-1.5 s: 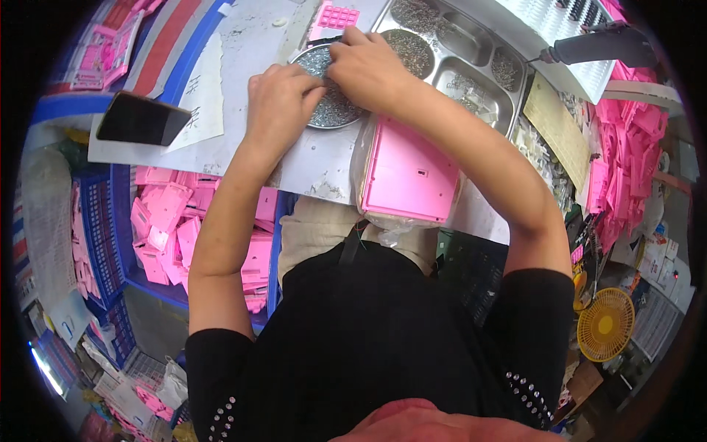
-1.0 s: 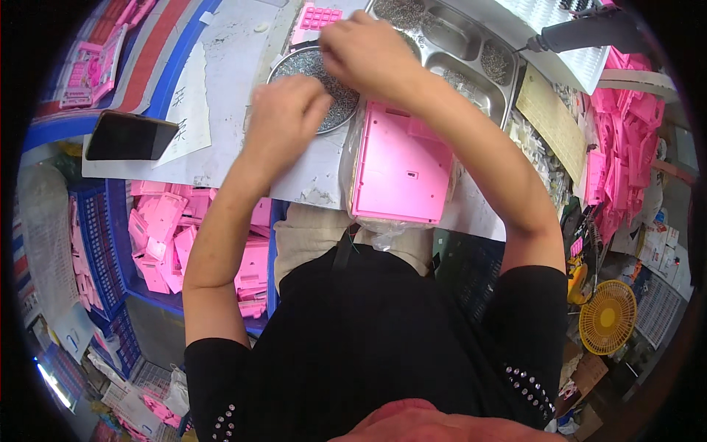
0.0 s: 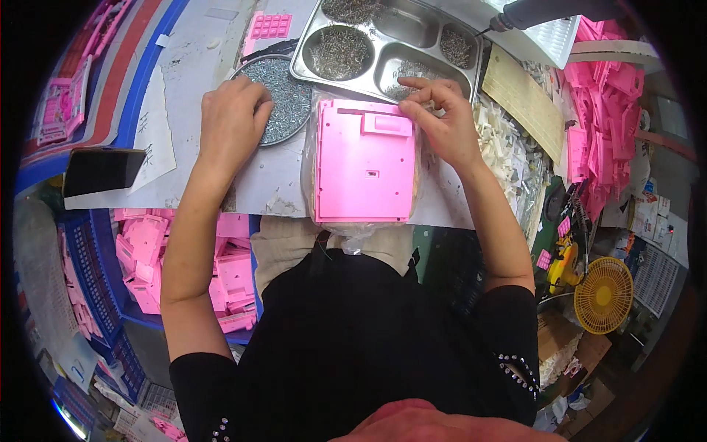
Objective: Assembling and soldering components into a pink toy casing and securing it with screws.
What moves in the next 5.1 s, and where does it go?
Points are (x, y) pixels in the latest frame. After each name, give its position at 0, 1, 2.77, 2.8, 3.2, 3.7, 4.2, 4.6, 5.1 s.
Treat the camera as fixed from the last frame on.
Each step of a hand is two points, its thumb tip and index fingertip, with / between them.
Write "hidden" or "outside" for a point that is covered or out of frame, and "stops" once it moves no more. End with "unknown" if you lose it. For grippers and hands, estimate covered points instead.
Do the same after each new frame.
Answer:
gray electric screwdriver: (536, 11) (536, 11) (540, 56) (548, 70) (542, 233) (544, 254) (488, 294) (499, 269) (510, 208)
left hand: (269, 103)/(261, 98) (318, 159)/(310, 159) (342, 165)/(338, 161) (356, 180)/(352, 176) (381, 198)/(378, 197) (376, 200)/(377, 192) (371, 195)/(366, 192) stops
right hand: (404, 105)/(406, 102) (274, 73)/(275, 64) (525, 54)/(497, 12) (523, 73)/(494, 28) (498, 245)/(505, 191) (484, 258)/(495, 217) (415, 259)/(433, 253) (411, 238)/(429, 224) (415, 181)/(439, 174)

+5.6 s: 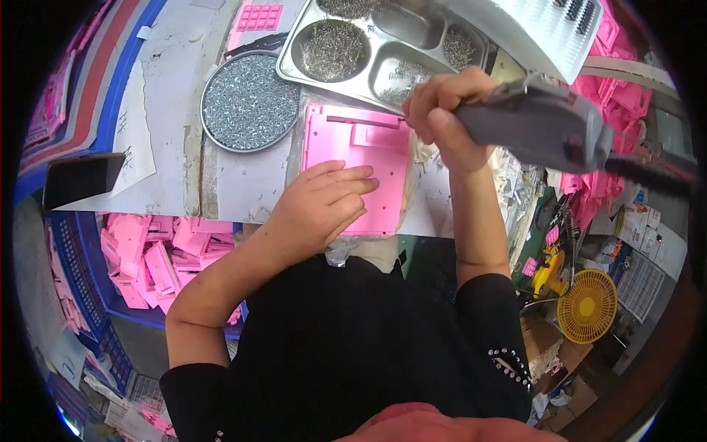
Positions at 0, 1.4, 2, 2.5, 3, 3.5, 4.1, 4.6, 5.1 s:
gray electric screwdriver: (519, 125) (479, 185) (427, 74) (431, 112) (402, 183) (397, 229) (402, 230) (386, 284) (394, 297)
left hand: (359, 211)/(355, 209) (327, 181)/(317, 161) (262, 108)/(254, 114) (268, 118)/(264, 117) (297, 166)/(290, 159) (296, 179)/(289, 174) (278, 201)/(265, 201) (302, 213)/(298, 207) (306, 222)/(301, 215)
right hand: (423, 109)/(445, 108) (418, 229)/(422, 162) (308, 78)/(333, 72) (299, 120)/(333, 108) (305, 185)/(315, 135) (292, 219)/(304, 172) (286, 233)/(309, 206) (315, 277)/(320, 230) (308, 292)/(325, 247)

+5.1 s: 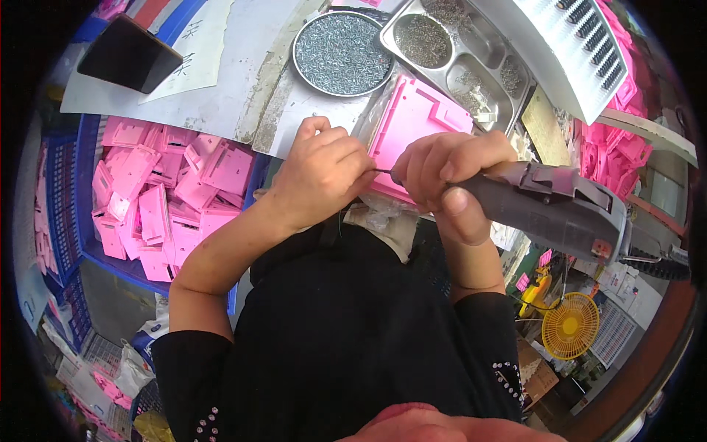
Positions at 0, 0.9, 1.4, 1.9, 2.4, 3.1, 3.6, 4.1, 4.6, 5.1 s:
closed pink toy casing: (413, 140) (413, 140) (413, 140) (413, 140) (413, 140) (349, 119) (156, 219) hidden hidden hidden
gray electric screwdriver: (525, 204) (609, 224) (575, 201) (572, 189) (569, 244) (613, 239) (595, 189) (600, 159) (615, 168) (605, 100)
left hand: (365, 177)/(365, 168) (404, 170)/(434, 157) (412, 170)/(432, 158) (415, 171)/(434, 160) (417, 168)/(433, 158) (314, 107)/(295, 80) (195, 218)/(182, 228) unknown
right hand: (449, 196)/(455, 167) (570, 194)/(579, 173) (524, 156)/(532, 147) (522, 151)/(531, 131) (512, 212)/(519, 191) (586, 218)/(593, 187) (565, 167)/(567, 143) (563, 143)/(569, 121) (580, 154)/(606, 145) (487, 94)/(427, 59)

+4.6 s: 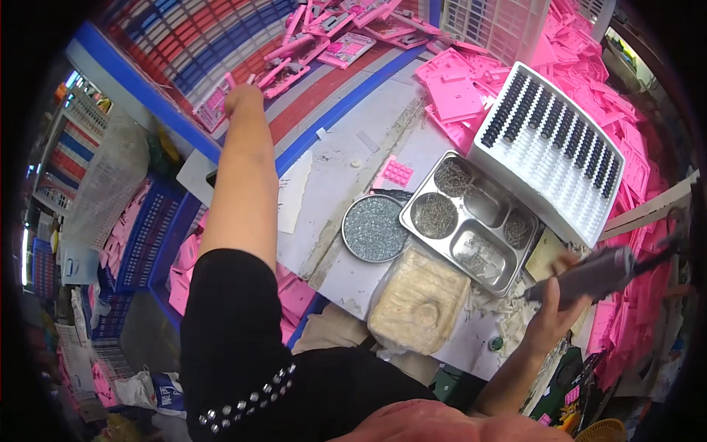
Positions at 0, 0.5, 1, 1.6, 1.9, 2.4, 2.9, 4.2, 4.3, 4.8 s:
gray electric screwdriver: (585, 278) (556, 220) stops
open pink casing with circuit board: (223, 102) (406, 209) (415, 303) stops
small round black speaker: hidden hidden hidden hidden hidden hidden hidden hidden (449, 323) (420, 327)
left hand: (247, 91)/(241, 94) (365, 187)/(370, 156) (386, 299)/(386, 260) (388, 350)/(425, 323) (400, 355)/(413, 347) (358, 346)/(354, 341) (368, 331)/(369, 322) stops
right hand: (550, 281)/(587, 259) (462, 253)/(427, 231) (443, 305)/(464, 281) (443, 344)/(441, 322) (421, 369)/(415, 354) (371, 335)/(375, 320) (428, 341)/(435, 327) (572, 244)/(576, 237) (462, 323)/(468, 313) (421, 336)/(426, 329)

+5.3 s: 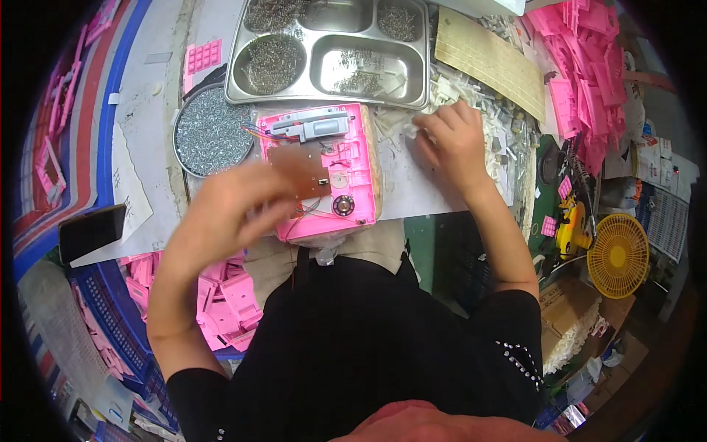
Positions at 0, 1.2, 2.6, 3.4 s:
small white plastic piece: hidden (403, 75) (405, 168) (350, 180)
left hand: (284, 201)/(284, 187) (334, 74)/(345, 74) (326, 176)/(321, 172) (319, 175)/(320, 168)
right hand: (426, 132)/(417, 120) (396, 87)/(395, 69) (405, 180)/(404, 159) (371, 188)/(359, 170)

